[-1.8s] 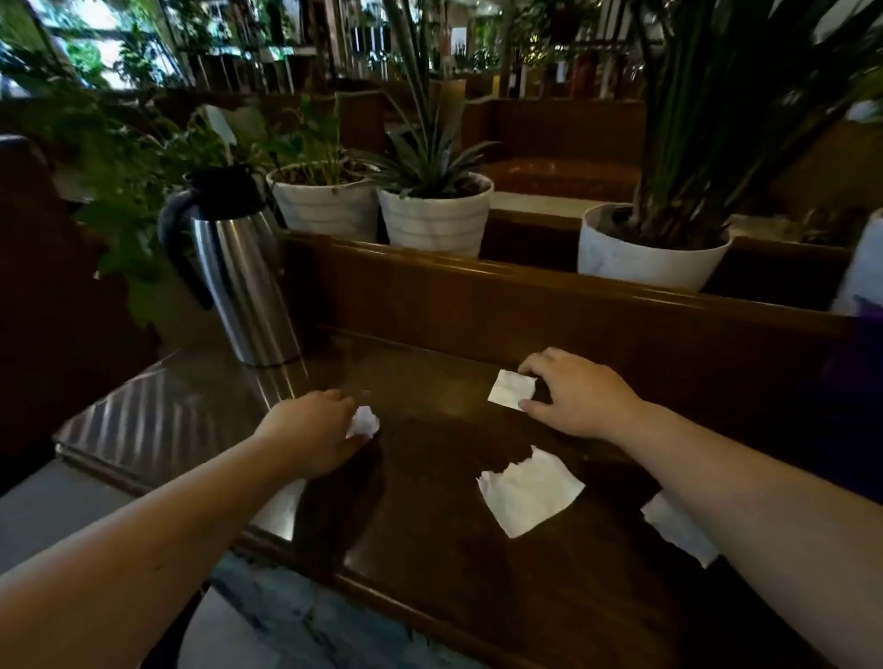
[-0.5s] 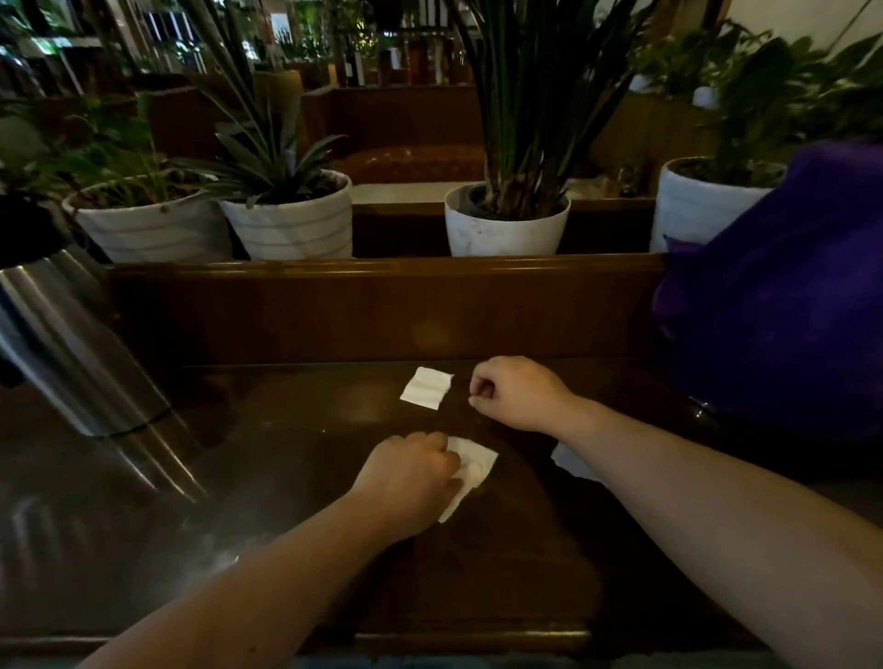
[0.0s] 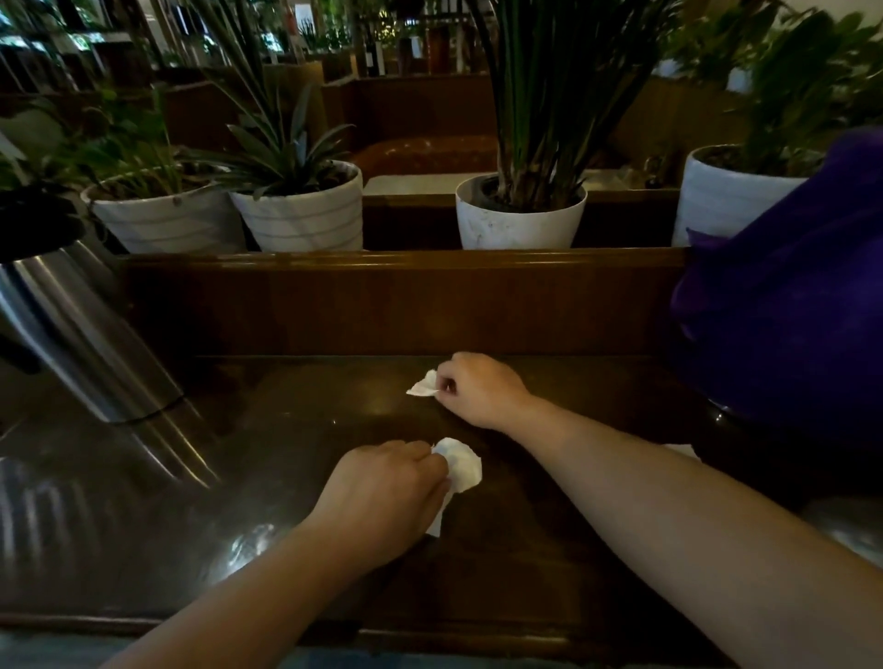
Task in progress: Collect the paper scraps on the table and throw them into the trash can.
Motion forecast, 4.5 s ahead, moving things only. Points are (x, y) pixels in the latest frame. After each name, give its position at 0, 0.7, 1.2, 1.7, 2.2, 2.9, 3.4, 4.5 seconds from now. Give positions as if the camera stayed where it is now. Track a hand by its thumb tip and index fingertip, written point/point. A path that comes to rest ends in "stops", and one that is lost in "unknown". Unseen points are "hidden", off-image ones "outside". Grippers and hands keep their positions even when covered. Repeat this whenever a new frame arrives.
large torn white paper scrap: (455, 473) (538, 444) (591, 452) (614, 481) (648, 655) outside outside outside
small square white paper scrap: (426, 385) (595, 460) (702, 452) (725, 475) outside outside outside hidden
oblong white paper scrap: (682, 452) (707, 468) (724, 479) (787, 598) outside outside outside hidden
left hand: (453, 483)/(441, 492) (549, 449)/(539, 441) (607, 455)/(595, 449) (630, 495)/(611, 482) outside/(634, 661) outside outside outside
right hand: (435, 390)/(436, 390) (594, 480)/(587, 464) (692, 454)/(689, 452) (715, 481)/(716, 471) outside outside outside outside

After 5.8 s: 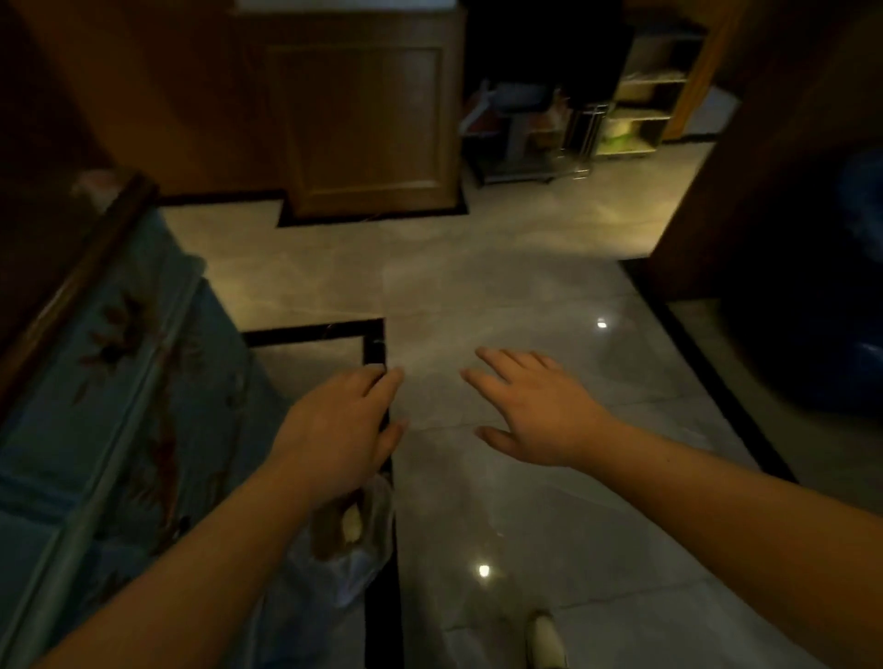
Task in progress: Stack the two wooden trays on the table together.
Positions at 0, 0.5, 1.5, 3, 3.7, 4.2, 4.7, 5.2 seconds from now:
left hand: (404, 421)/(394, 370) outside outside outside outside outside outside outside
right hand: (478, 432)/(470, 370) outside outside outside outside outside outside outside

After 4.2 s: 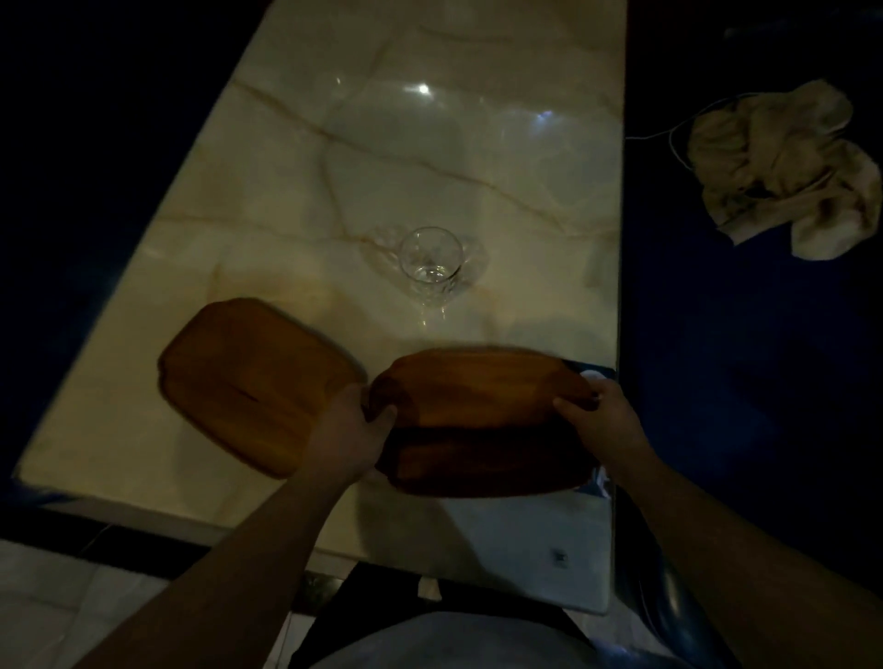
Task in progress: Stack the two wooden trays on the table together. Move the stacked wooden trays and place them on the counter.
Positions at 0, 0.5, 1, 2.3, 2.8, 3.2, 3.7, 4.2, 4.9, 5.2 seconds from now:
wooden tray with dark stripe: (483, 421) (369, 394) (275, 380) (265, 387) (269, 374) (126, 453) outside hidden hidden hidden
plain brown wooden tray: (258, 386) (258, 386) hidden hidden (260, 450) (157, 545) outside hidden hidden hidden
left hand: (395, 401)/(377, 395) (254, 342)/(247, 339) (196, 318)/(196, 307) (187, 334)/(194, 322) (118, 355)/(133, 337) outside unknown
right hand: (554, 400)/(567, 387) (461, 398)/(473, 390) (355, 383)/(372, 393) (331, 403)/(341, 420) (375, 350)/(357, 348) (226, 356)/(212, 339) outside unknown

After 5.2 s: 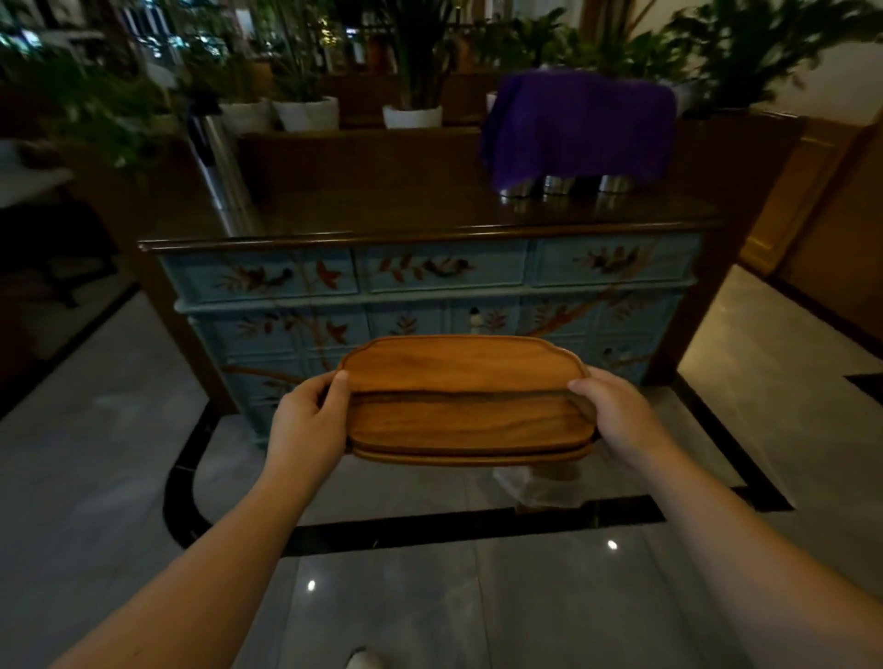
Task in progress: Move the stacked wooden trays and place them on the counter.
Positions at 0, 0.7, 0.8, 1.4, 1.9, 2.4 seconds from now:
wooden tray with dark stripe: (466, 396) (369, 228) (372, 217) (397, 187) (394, 191) (394, 195)
plain brown wooden tray: (469, 458) (370, 263) (373, 250) (399, 209) (395, 212) (395, 216)
left hand: (342, 366)/(352, 369) (299, 211)/(303, 212) (307, 200)/(313, 206) (351, 181)/(352, 184) (352, 187)/(354, 192) (353, 190)/(353, 194)
right hand: (570, 376)/(549, 379) (430, 221)/(423, 231) (429, 211)/(422, 222) (434, 178)/(432, 189) (427, 183)/(429, 190) (428, 187)/(435, 194)

